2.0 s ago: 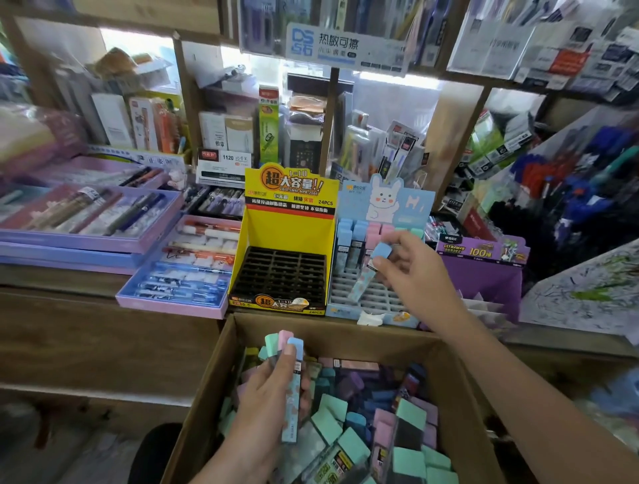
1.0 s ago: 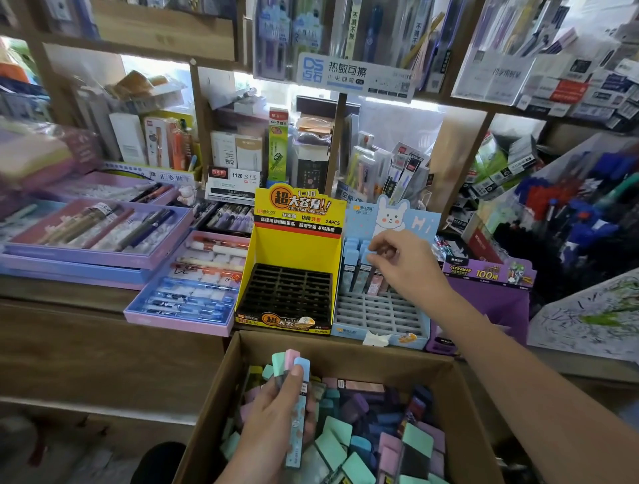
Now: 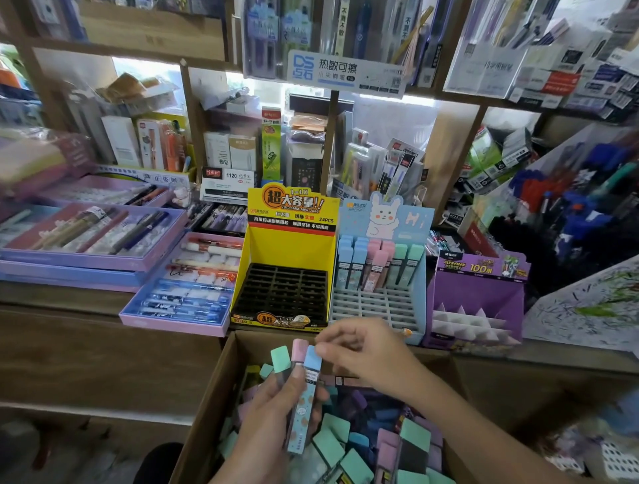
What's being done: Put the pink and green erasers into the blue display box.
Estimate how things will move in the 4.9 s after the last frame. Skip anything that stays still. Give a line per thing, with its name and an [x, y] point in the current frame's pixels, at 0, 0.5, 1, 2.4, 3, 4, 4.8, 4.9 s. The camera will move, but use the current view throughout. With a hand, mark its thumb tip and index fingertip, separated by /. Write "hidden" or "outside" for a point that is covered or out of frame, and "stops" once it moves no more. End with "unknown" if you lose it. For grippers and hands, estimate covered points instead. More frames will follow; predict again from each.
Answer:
blue-capped slim eraser case: [305, 399] [334, 335] [366, 269] [345, 266] stops
pink slim eraser case: [298, 359] [294, 387] [291, 387] [294, 382] [305, 377] [386, 266] [385, 269] [386, 272]
green-capped slim eraser case: [282, 365] [276, 366] [273, 367] [272, 361] [278, 369] [285, 396] [289, 400] [289, 400]
right hand: [317, 347]/[315, 344] [345, 309]/[346, 295] [376, 256]/[375, 249] [357, 265]/[351, 256] [315, 341]/[318, 332] [396, 249]/[396, 249] [392, 257]/[389, 255] [397, 260]/[391, 251]

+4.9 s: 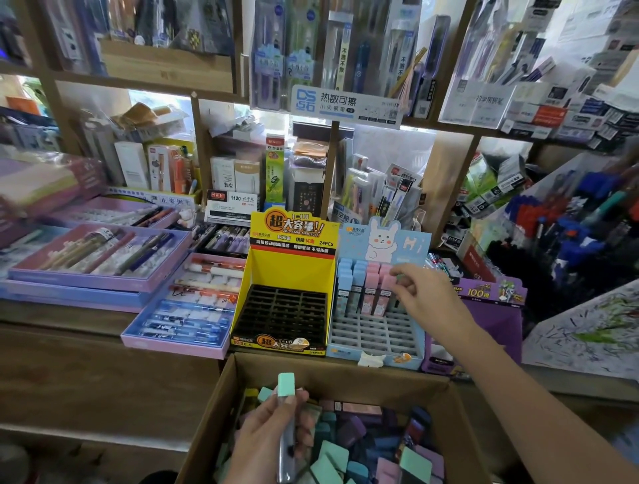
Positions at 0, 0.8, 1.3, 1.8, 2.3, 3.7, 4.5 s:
green-capped slim eraser case: [287, 425] [299, 377] [374, 317] [419, 285] [413, 289] stops
left hand: [298, 399]/[315, 400] [310, 351]/[320, 352] [378, 304]/[385, 310] [420, 281]/[422, 274] [415, 278]/[412, 275] [378, 311]/[384, 305] [280, 439]/[275, 399]
right hand: [395, 284]/[390, 274] [385, 430]/[388, 431] [386, 433]/[385, 431] [390, 432]/[389, 432] [386, 430]/[384, 427] [386, 414]/[380, 414] [308, 420]/[297, 384]

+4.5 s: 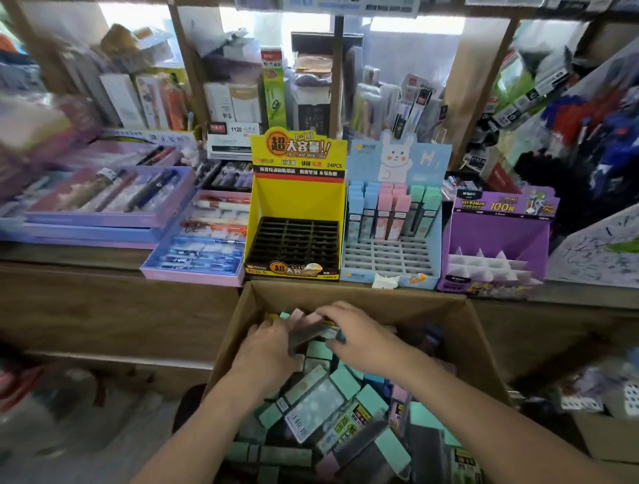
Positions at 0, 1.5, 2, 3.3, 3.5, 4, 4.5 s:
pink slim eraser case: hidden hidden hidden [358, 306] [351, 305] [350, 321] [366, 303]
pink slim eraser case: hidden hidden hidden [351, 321] [343, 324] [342, 300] [356, 312]
pink slim eraser case: hidden hidden hidden hidden [323, 295] [332, 300] [345, 313]
green-capped slim eraser case: hidden hidden hidden [304, 316] [319, 320] [324, 314] [335, 319]
left hand: [300, 354]/[294, 322] [323, 368]/[321, 345] [319, 354]/[312, 331] [325, 298]/[328, 313] [349, 307]/[351, 321] [347, 303]/[361, 309] [363, 321]/[364, 315]
right hand: [325, 337]/[314, 307] [334, 353]/[331, 340] [350, 344]/[347, 340] [365, 324]/[351, 315] [355, 328]/[342, 316] [350, 335]/[349, 301] [364, 298]/[358, 308]

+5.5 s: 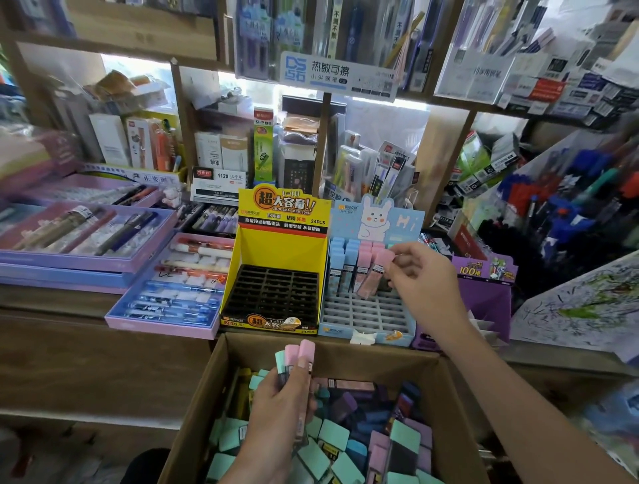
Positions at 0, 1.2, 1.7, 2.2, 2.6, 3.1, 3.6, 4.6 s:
pink slim eraser case: [374, 274] [360, 277] [359, 269] stops
pink slim eraser case: [303, 389] [302, 390] [311, 378] [319, 369] [385, 287] [384, 279] stops
pink slim eraser case: [292, 358] [292, 357] [297, 355] [300, 356] [299, 392] [300, 392] [300, 390] [324, 359]
green-capped slim eraser case: [281, 366] [281, 364] [284, 360] [287, 360] [284, 359] [285, 362] [285, 361] [299, 395]
left hand: [308, 356]/[315, 369] [302, 367]/[309, 367] [312, 362]/[322, 368] [311, 357]/[325, 364] [298, 369]/[315, 370] [301, 373]/[317, 374] [298, 369]/[313, 375] [302, 353]/[328, 370]
right hand: [386, 261]/[387, 254] [375, 269]/[371, 260] [351, 298]/[348, 294] [329, 335]/[330, 326] [392, 270]/[396, 265] [398, 266]/[395, 260] [397, 266]/[381, 263] [331, 325]/[328, 315]

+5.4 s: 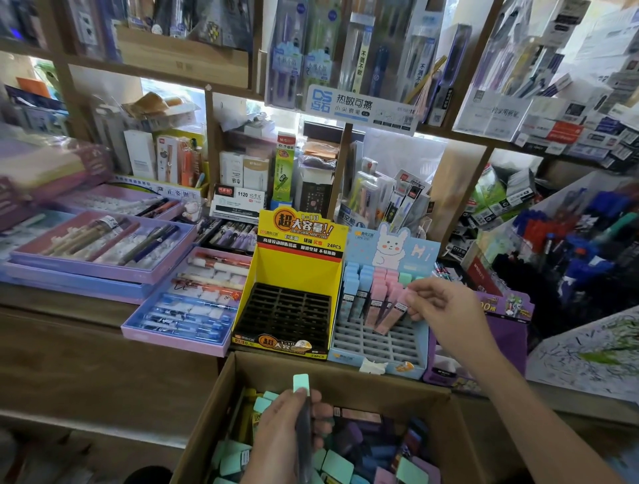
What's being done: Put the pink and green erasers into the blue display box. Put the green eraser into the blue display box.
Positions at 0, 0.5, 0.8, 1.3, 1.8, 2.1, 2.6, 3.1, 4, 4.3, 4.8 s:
pink slim eraser case: [394, 312] [377, 310] stops
green-capped slim eraser case: [304, 424] [304, 424] [305, 427] [306, 415] [320, 384] [352, 349] [399, 308] [407, 293] [405, 299] stops
left hand: [304, 391]/[322, 402] [307, 392]/[324, 402] [309, 396]/[326, 402] [319, 388]/[333, 389] [329, 351]/[348, 361] [372, 336]/[370, 335] [409, 295]/[404, 295] [414, 278]/[414, 275] [409, 278]/[415, 271] [405, 276]/[409, 277] [339, 343]/[348, 341]
right hand: [408, 298]/[406, 292] [387, 299]/[381, 290] [387, 299]/[381, 291] [388, 354]/[383, 347] [379, 439]/[381, 430] [381, 442]/[380, 432] [384, 442]/[384, 434] [386, 440]/[383, 427] [384, 440]/[381, 427] [382, 439]/[381, 429] [378, 428]/[374, 425]

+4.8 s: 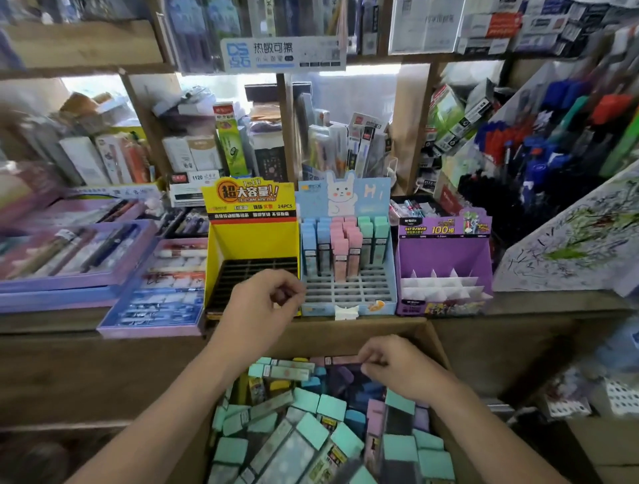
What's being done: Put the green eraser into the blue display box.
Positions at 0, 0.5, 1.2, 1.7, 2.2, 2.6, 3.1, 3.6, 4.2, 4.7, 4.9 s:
green-capped slim eraser case: hidden hidden [300, 373] [317, 364] [321, 365] [339, 351] [357, 297] [371, 246] [376, 242] [379, 245] [379, 247]
green-capped slim eraser case: hidden [270, 405] [280, 406] [285, 374] [288, 365] [281, 360] stops
left hand: [297, 296]/[304, 293] [258, 411]/[263, 392] [264, 421]/[271, 399] [291, 370]/[288, 371] [299, 349]/[309, 347] [293, 346]/[304, 339] [297, 353]/[307, 355] [300, 353]/[308, 355] [300, 355]/[309, 354] [298, 351]/[303, 349] [301, 354]/[303, 350]
right hand: [361, 366]/[355, 364] [296, 369]/[292, 356] [305, 382]/[304, 376] [312, 377]/[311, 369] [302, 385]/[306, 366] [332, 337]/[325, 346] [361, 286]/[360, 284] [379, 227]/[377, 221] [384, 226]/[380, 218] [385, 228]/[383, 230] [390, 228]/[392, 235]

